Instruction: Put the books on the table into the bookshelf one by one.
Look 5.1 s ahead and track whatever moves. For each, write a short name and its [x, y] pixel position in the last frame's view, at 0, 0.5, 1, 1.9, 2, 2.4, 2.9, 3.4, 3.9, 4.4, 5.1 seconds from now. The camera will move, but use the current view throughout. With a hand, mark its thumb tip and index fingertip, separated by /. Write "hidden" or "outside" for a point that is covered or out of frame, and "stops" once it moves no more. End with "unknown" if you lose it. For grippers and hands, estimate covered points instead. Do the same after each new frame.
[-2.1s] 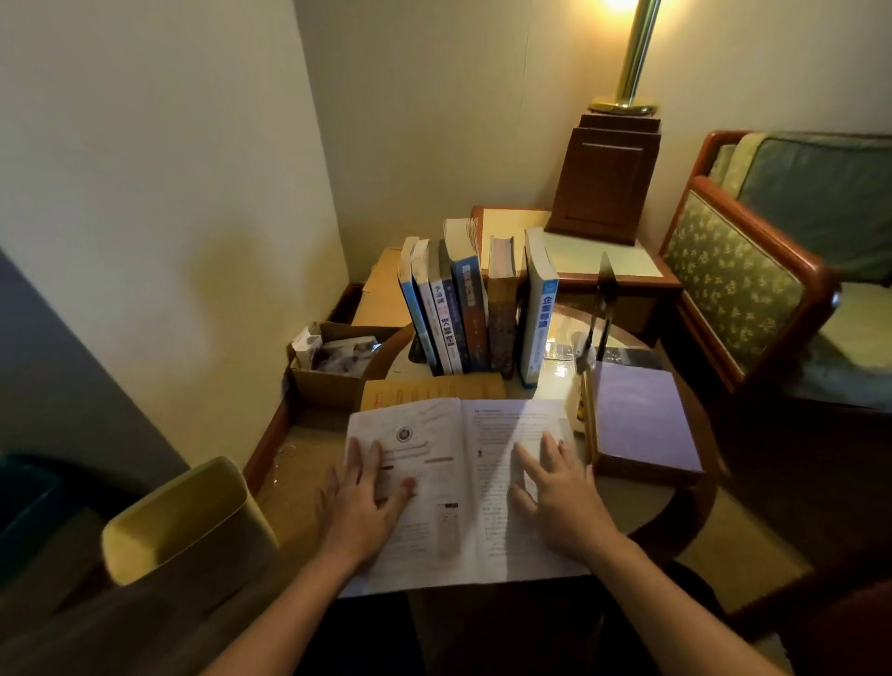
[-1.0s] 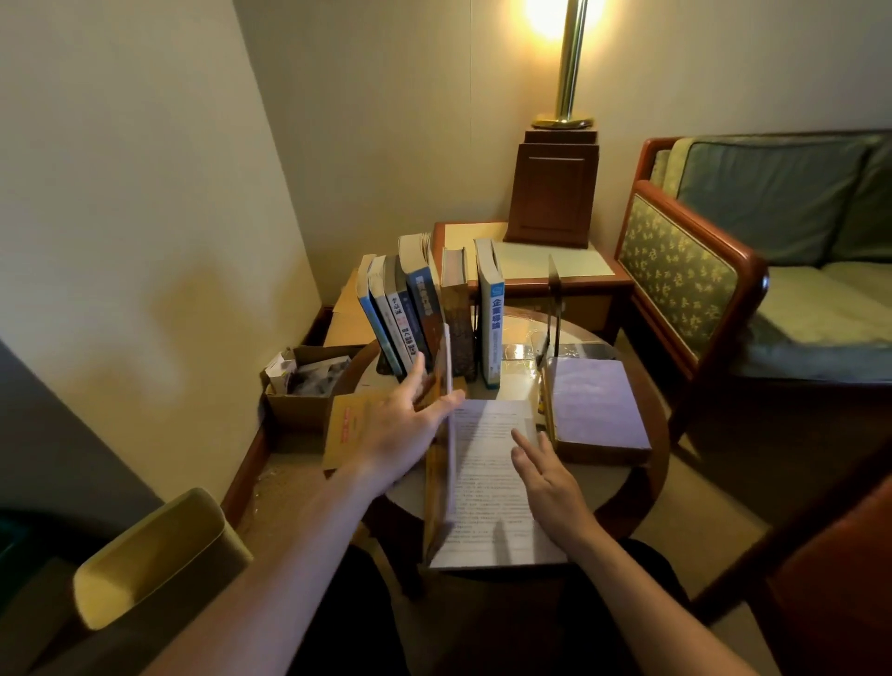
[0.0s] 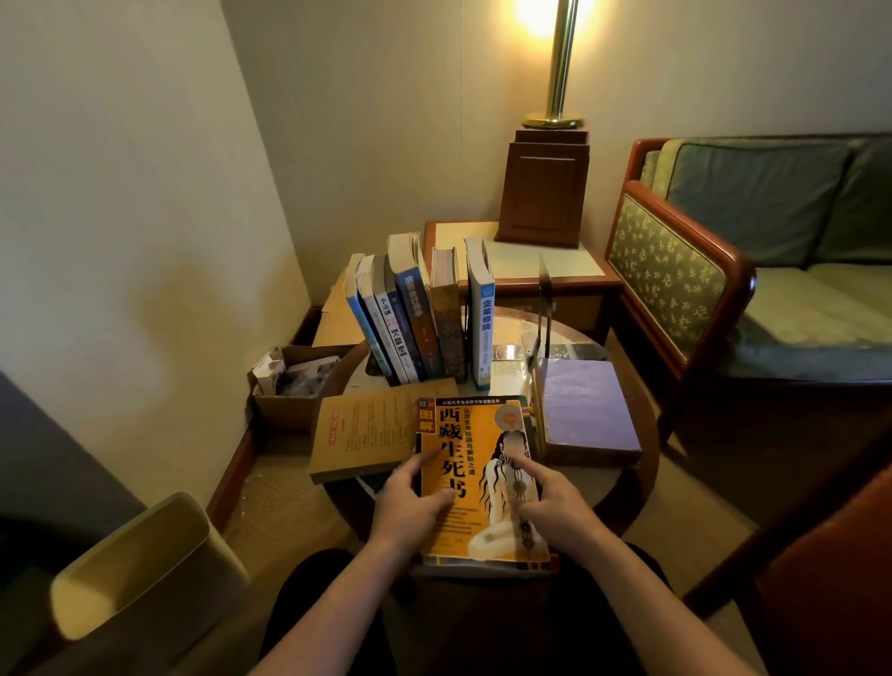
orange illustrated book with black spine: [481, 482] [475, 476] [424, 370] [423, 388] [448, 394] [511, 415] [550, 333] [511, 300] [496, 314] [493, 307] [501, 307]
left hand: [451, 491]/[439, 446] [440, 478]/[442, 422] [381, 342]/[352, 266] [410, 340]/[430, 338] [444, 359]/[466, 356] [507, 409]/[498, 380] [437, 419]/[420, 394] [442, 420]/[425, 389] [442, 420]/[425, 388] [443, 420]/[425, 387] [486, 410]/[474, 388]
right hand: [516, 509]/[506, 452] [510, 467]/[520, 415] [462, 342]/[461, 267] [439, 316]/[455, 283] [448, 333]/[463, 296] [536, 376]/[542, 337] [570, 291]/[570, 248] [503, 252]/[492, 219] [483, 248]/[479, 239] [489, 268]/[497, 247] [569, 377]/[579, 357]

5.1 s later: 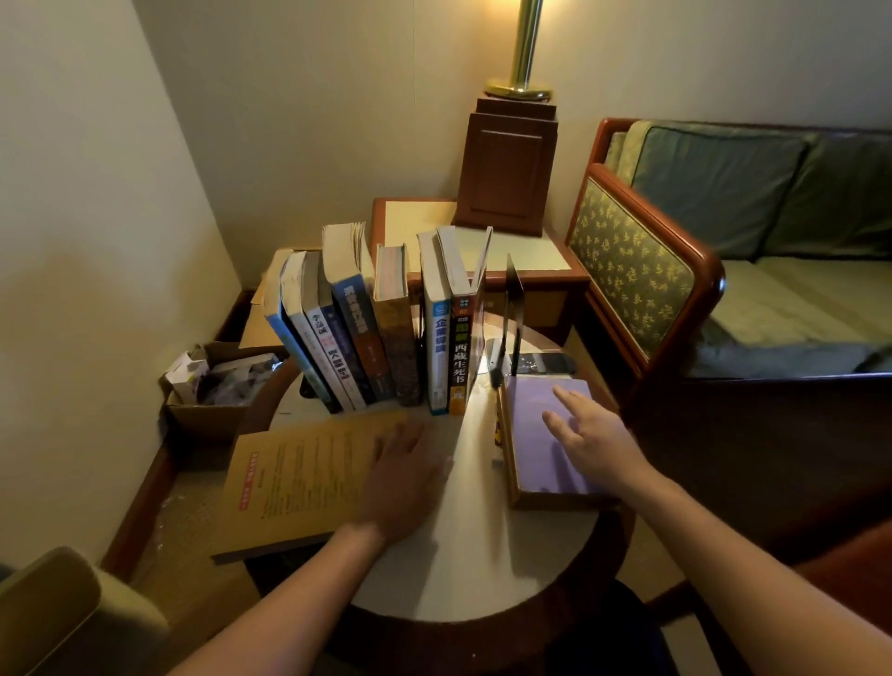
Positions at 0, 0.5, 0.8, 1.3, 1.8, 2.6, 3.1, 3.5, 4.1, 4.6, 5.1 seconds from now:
thick purple book: [555, 439] [547, 434] [541, 436] [544, 448] [543, 447] [507, 469] [519, 493] [512, 502] [536, 401] [498, 331] [477, 355]
left hand: [448, 455]/[432, 419] [540, 443]/[523, 409] [540, 451]/[525, 412] [557, 463]/[539, 420] [536, 457]/[532, 412] [483, 465]/[510, 438] [502, 453]/[526, 443] [498, 456]/[491, 436] [402, 438]/[371, 399] [388, 461]/[365, 411] [387, 459]/[365, 413]
right hand: [545, 411]/[554, 383] [559, 444]/[577, 409] [560, 446]/[575, 411] [571, 455]/[580, 420] [561, 454]/[575, 412] [545, 442]/[537, 399] [560, 471]/[528, 449] [530, 468]/[496, 435] [548, 371]/[529, 325] [501, 303]/[478, 266] [475, 301]/[458, 295]

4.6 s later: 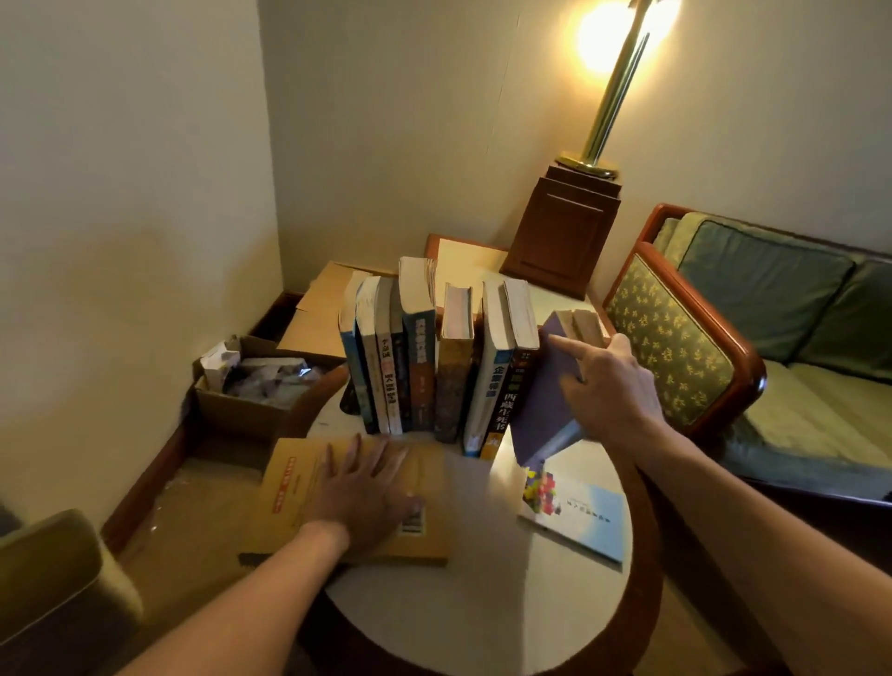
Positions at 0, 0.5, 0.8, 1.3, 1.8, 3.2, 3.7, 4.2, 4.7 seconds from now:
thick purple book: [557, 390] [524, 407] [528, 407] [538, 398] stops
tan paperback with barcode: [348, 500] [348, 500] [348, 500] [359, 500] [356, 498] [515, 538] [546, 557] [539, 550] [545, 570]
left hand: [423, 495]/[405, 439] [421, 493]/[403, 441] [422, 493]/[403, 442] [356, 490]/[336, 445] [306, 496]/[287, 453] [496, 457]/[537, 453] [573, 455]/[572, 469] [596, 519]/[580, 474] [570, 547]/[559, 504]
right hand: [569, 365]/[551, 326] [534, 356]/[516, 346] [537, 363]/[534, 339] [498, 468]/[521, 426] [407, 511]/[433, 465] [568, 452]/[557, 446] [585, 480]/[557, 471] [589, 517]/[581, 463] [619, 554]/[600, 508]

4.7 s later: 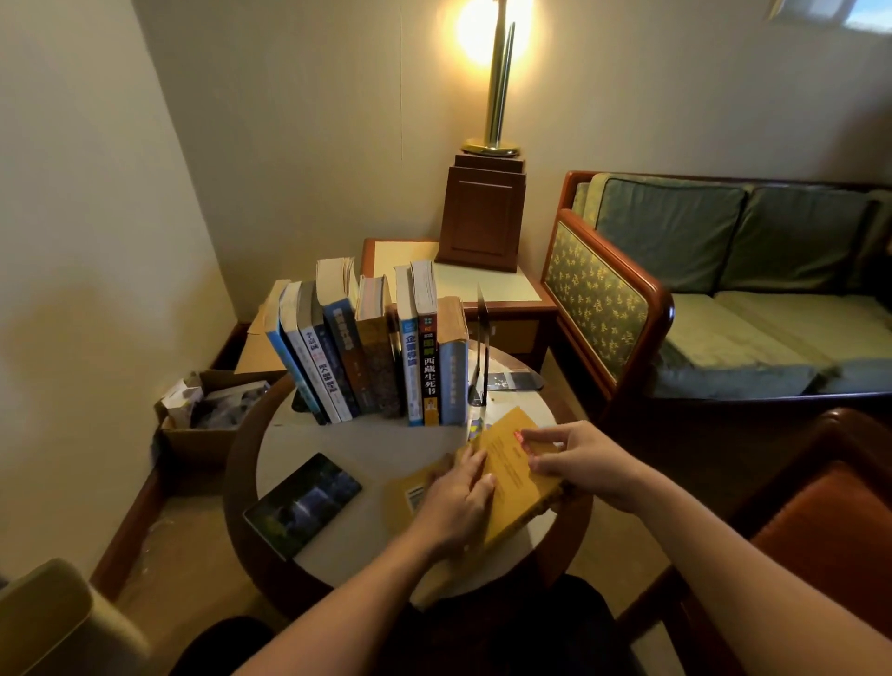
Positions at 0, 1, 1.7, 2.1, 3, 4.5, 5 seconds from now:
tan paperback with barcode: [477, 495] [505, 360] [503, 331] [477, 326] [472, 340] stops
light blue booklet with colorful picture: [526, 456] [526, 456] [526, 456] [526, 456] [526, 456] [505, 489] [504, 486]
left hand: [494, 471]/[486, 442] [380, 488]/[358, 446] [381, 487]/[360, 446] [387, 480]/[365, 442] [394, 475]/[372, 438] [420, 485]/[406, 445] [421, 486]/[406, 447]
right hand: [527, 463]/[513, 433] [527, 320]/[506, 286] [518, 298]/[495, 273] [489, 303]/[470, 260] [489, 353]/[489, 308] [506, 506]/[519, 450] [503, 508]/[521, 451]

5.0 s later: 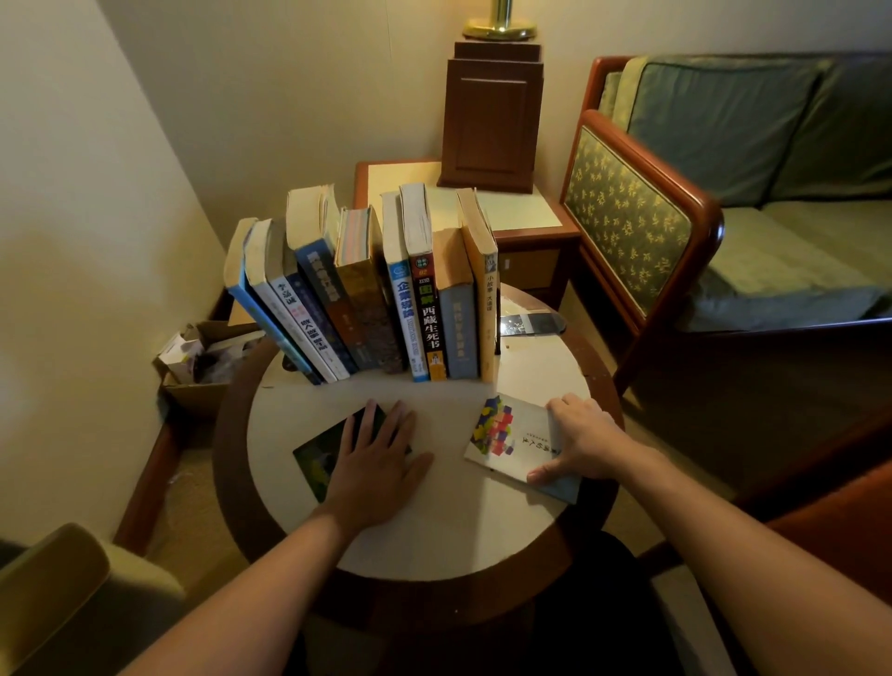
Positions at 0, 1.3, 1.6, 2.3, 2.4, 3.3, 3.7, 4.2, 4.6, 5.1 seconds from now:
light blue booklet with colorful picture: [523, 445] [530, 326] [503, 324] [496, 316] [496, 316] [491, 319] [491, 319] [491, 319] [491, 319] hidden
dark booklet with waterfall cover: [339, 452] [339, 452] [339, 452] [339, 452] [339, 452] [339, 452] [350, 456] [398, 434] [514, 395] [515, 309]
left hand: [429, 453]/[410, 407] [481, 243]/[475, 216] [479, 240]/[470, 220] [477, 239]/[468, 219] [475, 239]/[467, 218] stops
right hand: [522, 475]/[542, 407] [541, 300]/[548, 264] [493, 276]/[499, 267] [484, 341]/[493, 279] [481, 346]/[491, 280] [341, 450]/[403, 405] [343, 468]/[401, 420] [408, 435]/[423, 395] [530, 400]/[520, 363] [530, 318]/[520, 280]

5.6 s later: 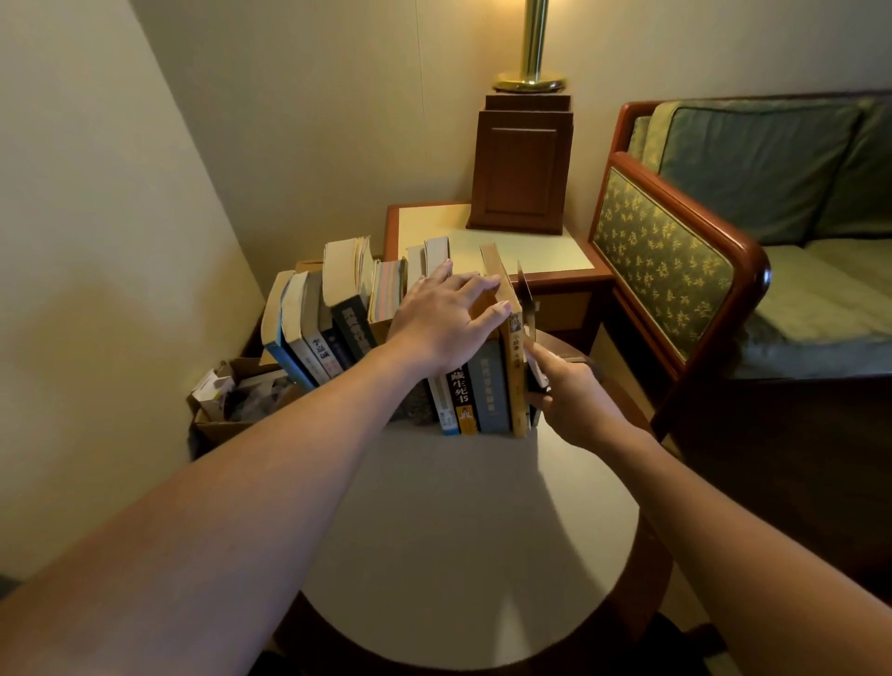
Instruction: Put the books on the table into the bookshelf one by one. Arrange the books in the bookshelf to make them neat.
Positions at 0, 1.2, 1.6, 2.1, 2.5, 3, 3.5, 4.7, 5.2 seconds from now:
slim book with bright blue spine: [280, 348] [280, 348] [280, 348] [288, 346] [297, 337] [303, 330] [310, 322] [305, 324] [302, 328]
slim white-spined book with pink lettering: [300, 344] [300, 344] [300, 344] [303, 345] [313, 336] [319, 329] [324, 324] [321, 320] [314, 317]
white-spined book with black title: [318, 344] [318, 344] [318, 344] [328, 346] [336, 337] [342, 331] [346, 326] [341, 321] [340, 319]
slim dark navy book: [334, 340] [334, 340] [334, 340] [346, 346] [351, 328] [358, 323] stops
thick book with blue and orange spine: [350, 304] [350, 304] [350, 304] [373, 333] [387, 326] [395, 326] [399, 324] [394, 322] [386, 322]
left hand: [507, 297]/[498, 273] [376, 413]/[308, 343] [315, 369]/[245, 357] [331, 337]/[257, 345] [324, 330]/[267, 339] [321, 328]/[290, 334] [325, 335]/[287, 325] [333, 331]/[292, 322] [381, 326]/[316, 318]
right hand: [529, 396]/[515, 331] [463, 383]/[441, 320] [330, 336]/[315, 288] [259, 313]/[274, 283] [262, 308]/[276, 266] [275, 298]/[293, 259] [281, 298]/[292, 257] [281, 279]/[294, 247] [328, 269]/[340, 236]

